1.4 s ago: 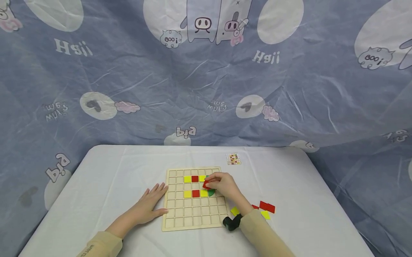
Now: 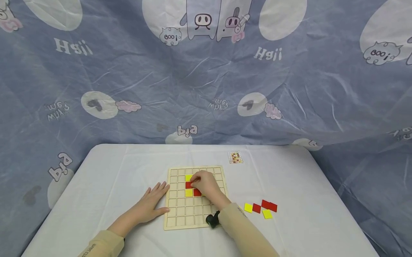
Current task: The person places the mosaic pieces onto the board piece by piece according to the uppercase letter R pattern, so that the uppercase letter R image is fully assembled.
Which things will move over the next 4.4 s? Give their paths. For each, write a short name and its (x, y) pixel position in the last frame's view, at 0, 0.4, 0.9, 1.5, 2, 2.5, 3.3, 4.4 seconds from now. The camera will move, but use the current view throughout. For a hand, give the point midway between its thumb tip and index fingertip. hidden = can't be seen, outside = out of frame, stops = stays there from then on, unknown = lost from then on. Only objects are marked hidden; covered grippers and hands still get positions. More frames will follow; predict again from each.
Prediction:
red square tile: (266, 204) (266, 204) (266, 204) (265, 203) (262, 200) (226, 188) (191, 199) (189, 202)
right hand: (195, 184) (214, 180) (257, 190) (268, 203) (264, 200) (230, 190) (195, 198) (217, 196)

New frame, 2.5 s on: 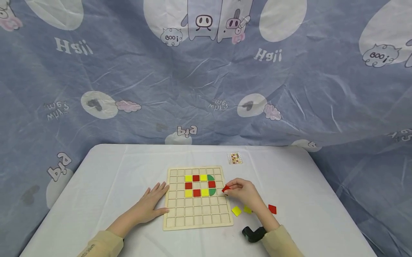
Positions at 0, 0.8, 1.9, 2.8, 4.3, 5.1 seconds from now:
red square tile: (226, 188) (190, 199) stops
yellow square tile: (247, 210) (247, 210) (247, 210) (248, 208) (206, 203) (189, 212)
right hand: (230, 191) (195, 199) (217, 197) (251, 208) (210, 202) (193, 210)

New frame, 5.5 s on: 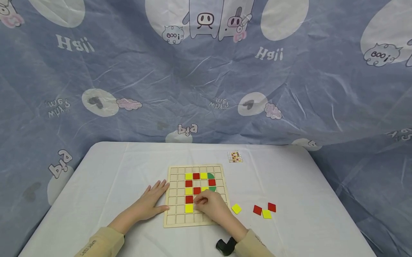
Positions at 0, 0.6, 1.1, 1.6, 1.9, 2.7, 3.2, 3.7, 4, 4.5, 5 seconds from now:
red square tile: (257, 210) (257, 210) (257, 209) (257, 208) (252, 206) (208, 211) (191, 216) stops
right hand: (199, 205) (242, 198) (259, 207) (260, 210) (256, 205) (211, 211) (195, 216) (194, 218) (198, 214) (230, 203) (238, 208)

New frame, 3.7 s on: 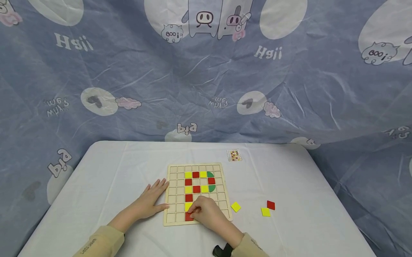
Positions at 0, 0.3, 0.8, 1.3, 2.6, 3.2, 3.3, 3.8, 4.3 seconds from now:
yellow square tile: (236, 207) (236, 207) (236, 207) (235, 205) (217, 194) (196, 196) stops
right hand: (193, 216) (198, 212) (229, 201) (238, 206) (221, 194) (201, 196) (200, 196) (201, 196) (215, 192)

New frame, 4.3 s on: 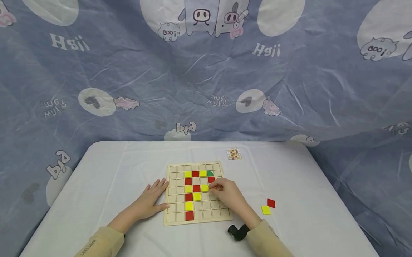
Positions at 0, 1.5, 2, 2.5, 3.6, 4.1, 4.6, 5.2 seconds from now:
red square tile: (271, 203) (272, 201) (268, 197) (230, 199) (206, 205) stops
right hand: (215, 191) (274, 202) (270, 200) (234, 200) (209, 204) (225, 198) (260, 201) (267, 210)

